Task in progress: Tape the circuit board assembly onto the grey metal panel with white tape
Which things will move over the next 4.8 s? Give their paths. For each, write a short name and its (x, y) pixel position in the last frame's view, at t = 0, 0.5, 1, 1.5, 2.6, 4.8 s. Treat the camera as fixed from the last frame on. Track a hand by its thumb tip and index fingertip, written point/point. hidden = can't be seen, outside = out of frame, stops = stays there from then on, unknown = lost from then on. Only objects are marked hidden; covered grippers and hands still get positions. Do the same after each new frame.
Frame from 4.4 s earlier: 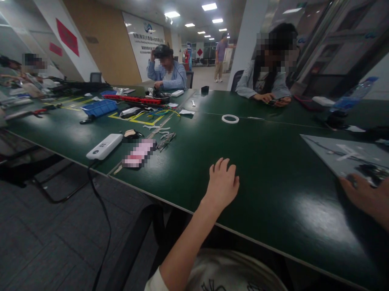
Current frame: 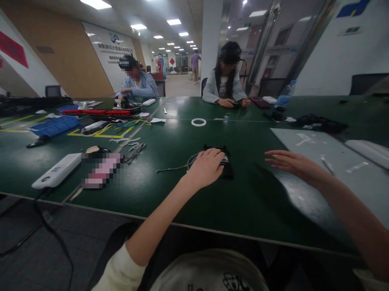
white tape strip: (327, 164) (328, 166) (328, 167) hidden (209, 161) (207, 161)
white tape strip: (303, 141) (303, 141) (303, 141) (303, 141) (303, 141) (200, 171)
left hand: (222, 166)/(225, 155) (224, 159)/(222, 152) stops

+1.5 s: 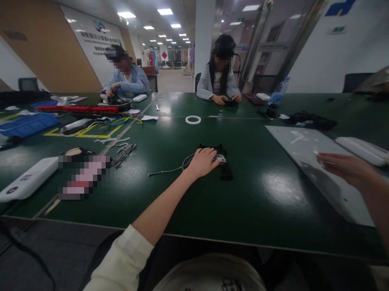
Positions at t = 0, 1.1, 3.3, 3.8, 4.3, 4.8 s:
circuit board assembly: (218, 161) (216, 156) (218, 162) (219, 162) (220, 162) (215, 153)
white tape strip: hidden (205, 164) (203, 163) (203, 163) (203, 163) (197, 158)
white tape strip: (297, 139) (297, 139) (195, 171) stops
white tape strip: (358, 168) (358, 168) (358, 168) (347, 153) (340, 145) (201, 162)
left hand: (222, 159)/(218, 152) (220, 160)/(218, 153) (220, 160)/(217, 152) (221, 160)/(217, 152) (221, 160)/(217, 152) (214, 160)/(216, 155)

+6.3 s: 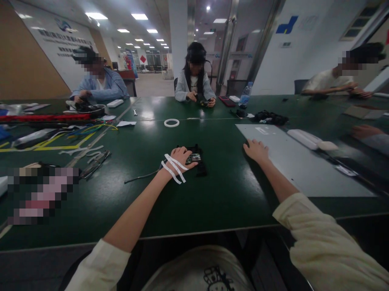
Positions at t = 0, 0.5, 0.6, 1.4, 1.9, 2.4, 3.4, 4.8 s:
circuit board assembly: (195, 159) (192, 156) (192, 154) (193, 156) (196, 163) (189, 162) (192, 162) (197, 171)
grey metal panel: (293, 161) (282, 163) (271, 163) (201, 172) (190, 174) (187, 177) stops
white tape strip: (177, 162) (173, 158) (173, 156) (174, 158) (180, 164) (140, 164) (166, 173) (188, 173)
white tape strip: (171, 173) (167, 169) (167, 167) (166, 169) (173, 175) (129, 174) (156, 190) (177, 182)
white tape strip: (177, 170) (173, 166) (172, 164) (172, 167) (178, 172) (135, 172) (163, 184) (185, 181)
left hand: (196, 163)/(192, 154) (195, 161)/(189, 151) (195, 159)/(189, 149) (196, 161)/(190, 150) (198, 165)/(194, 156) (163, 166)/(162, 152) (182, 167)/(179, 160) (201, 189)/(203, 165)
right hand: (245, 144)/(248, 142) (232, 150)/(234, 145) (225, 153)/(227, 148) (186, 217)/(175, 193) (187, 223)/(171, 200) (199, 167)/(192, 152) (192, 163)/(200, 152) (209, 153)/(207, 147)

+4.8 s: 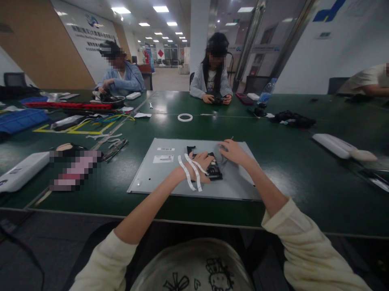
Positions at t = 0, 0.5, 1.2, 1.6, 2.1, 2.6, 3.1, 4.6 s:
white tape strip: (199, 167) (195, 170) (195, 169) (194, 169) (194, 168) (192, 164) (176, 153) (164, 149)
white tape strip: (187, 174) (183, 175) (184, 176) (184, 177) (183, 176) (182, 173) (174, 167) (164, 161)
white tape strip: (196, 173) (191, 176) (192, 175) (191, 176) (191, 175) (188, 170) (179, 161) (200, 149)
left hand: (210, 183)/(214, 160) (212, 182)/(217, 161) (214, 182)/(218, 162) (213, 182)/(217, 162) (213, 181)/(217, 161) (212, 164)/(212, 155) (186, 143)/(188, 138) (195, 146)/(190, 154)
right hand: (220, 150)/(219, 144) (230, 150)/(227, 147) (236, 148)/(236, 147) (228, 151)/(228, 148) (229, 149)/(230, 144) (220, 142)/(217, 139) (194, 160)/(192, 164) (210, 149)/(211, 153)

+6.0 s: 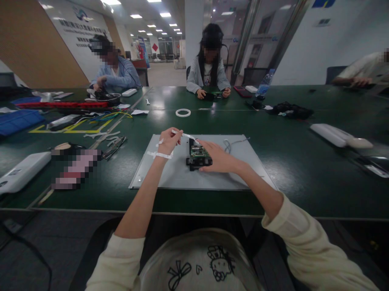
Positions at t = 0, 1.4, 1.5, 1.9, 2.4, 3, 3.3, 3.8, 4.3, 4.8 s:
white tape strip: (160, 155) (170, 159) (170, 159) (171, 159) (171, 160) (165, 157) (163, 157) (166, 159) (167, 160) (170, 161)
white tape strip: (185, 135) (198, 143) (199, 143) (199, 143) (197, 144) (193, 157) (193, 160) stops
left hand: (183, 131)/(181, 136) (187, 140)/(185, 144) (189, 141)/(186, 145) (189, 140)/(187, 144) (185, 137)/(184, 141) (186, 149)/(188, 153) (187, 152)/(187, 155) (189, 152)/(188, 156) (187, 155)/(188, 156) (186, 154)/(188, 150)
right hand: (201, 171)/(197, 140) (210, 142)/(206, 140) (210, 142)/(207, 141) (210, 142)/(207, 141) (207, 146)/(204, 145) (202, 165)/(197, 166) (200, 171)/(195, 173) (201, 175)/(198, 179) (201, 175)/(198, 177) (202, 172)/(201, 176)

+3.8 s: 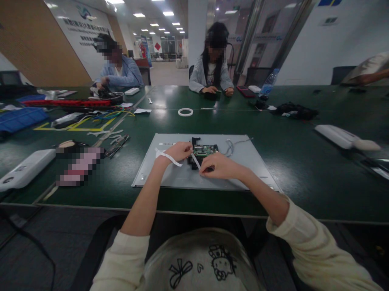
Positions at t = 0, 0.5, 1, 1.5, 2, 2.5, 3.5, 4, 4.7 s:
white tape strip: hidden hidden hidden hidden hidden (163, 156) (204, 149) (217, 153) (226, 162)
white tape strip: (169, 158) (170, 159) (173, 160) (174, 160) (163, 157) (138, 165) (172, 175) (189, 188) (205, 206)
left hand: (192, 152)/(191, 155) (189, 154)/(191, 155) (189, 153)/(190, 149) (188, 153)/(191, 149) (181, 145)/(183, 142) (165, 161)/(169, 156) (195, 139)/(195, 140) (206, 159)/(209, 153) (221, 174)/(225, 164)
right hand: (204, 174)/(200, 178) (204, 175)/(201, 176) (205, 172)/(204, 175) (204, 171)/(207, 174) (205, 172)/(206, 175) (203, 169)/(201, 171) (207, 150)/(203, 151) (222, 147)/(220, 147) (228, 161)/(230, 160)

